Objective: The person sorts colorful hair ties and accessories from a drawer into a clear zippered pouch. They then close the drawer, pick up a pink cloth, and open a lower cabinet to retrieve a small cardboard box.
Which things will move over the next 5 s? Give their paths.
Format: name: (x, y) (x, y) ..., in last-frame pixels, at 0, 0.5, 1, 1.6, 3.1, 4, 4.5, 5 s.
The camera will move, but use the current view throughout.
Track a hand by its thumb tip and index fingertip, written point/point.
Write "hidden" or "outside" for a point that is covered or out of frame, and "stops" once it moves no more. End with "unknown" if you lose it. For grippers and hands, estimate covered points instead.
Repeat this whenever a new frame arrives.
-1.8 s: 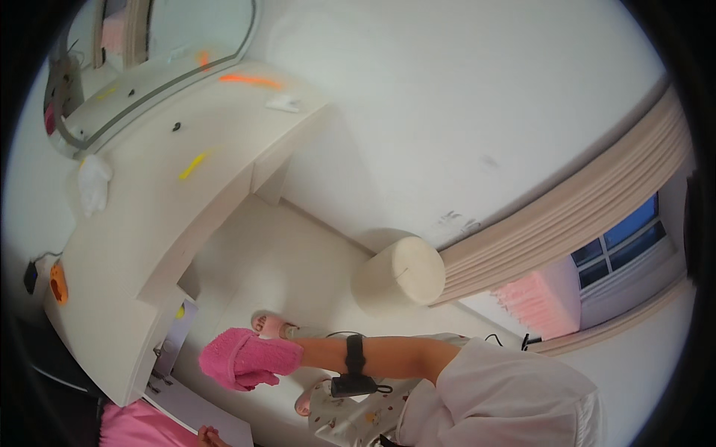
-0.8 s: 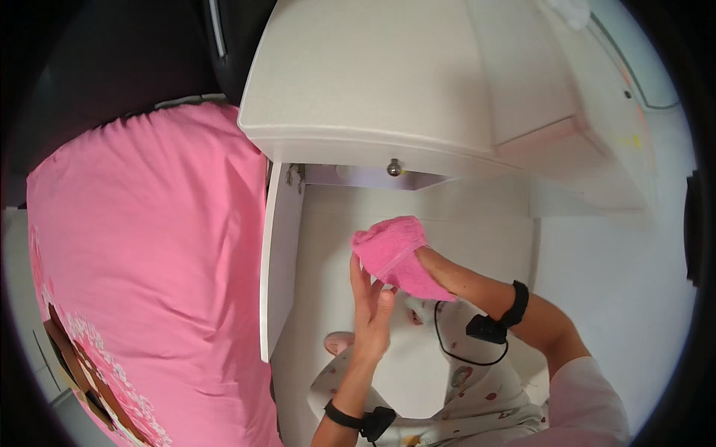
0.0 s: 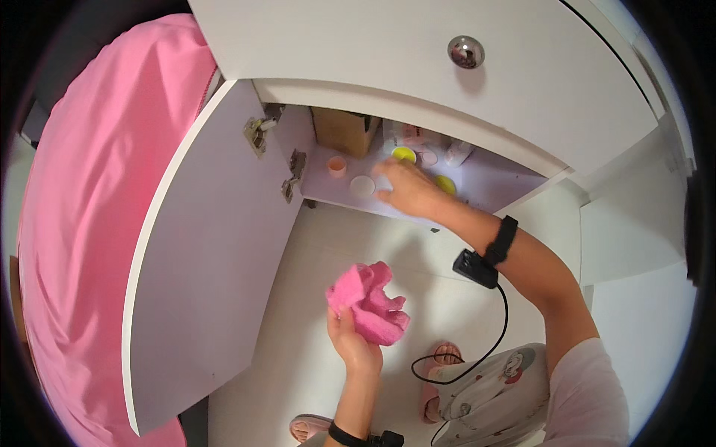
pink cloth: (367, 302) (360, 298) (370, 291) (365, 291) (361, 303) (366, 305) (352, 304) (347, 303)
yellow jar with white band: (404, 156) (385, 182) (516, 266) (510, 271) stops
small cardboard box: (345, 131) (345, 131) (345, 131) (345, 131) (355, 133) (368, 130) (426, 182) (486, 296)
left hand: (338, 302)/(341, 286) (334, 297)/(339, 282) (348, 289)/(355, 278) (345, 292)/(348, 280) (343, 301)/(347, 289) (349, 304)/(353, 293) (335, 304)/(338, 293) (323, 299)/(325, 288)
right hand: (377, 200)/(375, 180) (391, 198)/(380, 172) (513, 271)/(519, 254) (423, 219)/(423, 185) (381, 158)/(381, 147) (372, 143)/(377, 126) (449, 244)/(458, 239) (502, 349)/(507, 344)

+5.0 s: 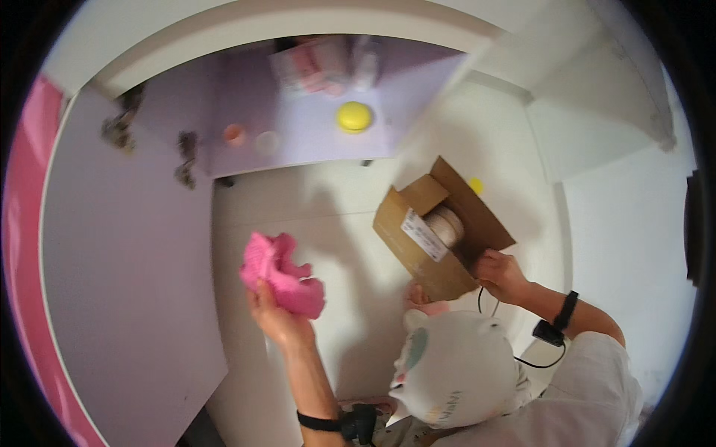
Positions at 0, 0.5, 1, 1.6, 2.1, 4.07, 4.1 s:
pink cloth: (282, 275) (283, 280) (287, 277) (277, 282) (329, 312) (329, 242) (327, 244)
small cardboard box: (441, 230) (455, 211) (467, 191) stops
left hand: (254, 279)/(256, 265) (258, 281)/(261, 267) (268, 276)/(271, 264) (261, 285)/(263, 274) (295, 307)/(294, 297) (304, 246)/(306, 232) (303, 247)/(305, 233)
right hand: (474, 285)/(478, 279) (463, 264)/(469, 259) (466, 223)/(469, 207) (275, 66)/(279, 53) (307, 51)/(312, 40) (397, 178)/(382, 151) (377, 167)/(361, 135)

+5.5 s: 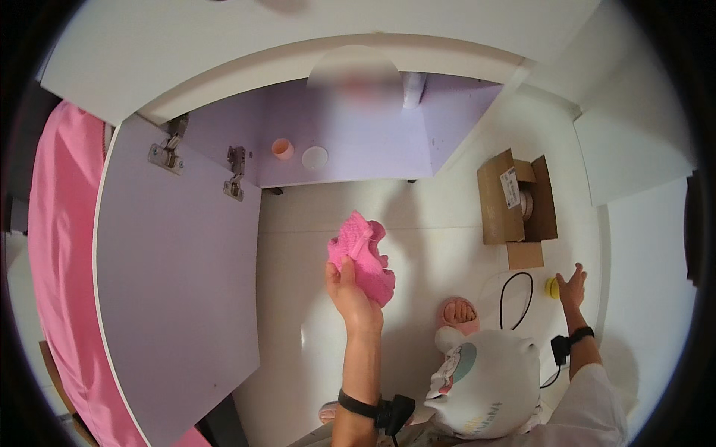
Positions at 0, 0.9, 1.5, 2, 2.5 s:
pink cloth: (362, 257) (332, 280) (341, 272) (344, 303) (342, 306)
round yellow container: (554, 287) (513, 297) stops
clear pouch with pink label: (356, 89) (362, 78) (341, 189) (337, 260) (335, 264)
small round pink item: (386, 100) (386, 100) (386, 100) (362, 104) (383, 82)
small printed sachet: hidden hidden (332, 89) (332, 89) (349, 72)
left hand: (346, 255)/(346, 243) (316, 286)/(316, 274) (326, 272)/(324, 252) (331, 277)/(335, 273) (327, 280)/(329, 270)
right hand: (562, 276)/(576, 267) (349, 66)/(331, 42) (358, 178)/(361, 165) (339, 116)/(346, 107) (366, 79)/(373, 75)

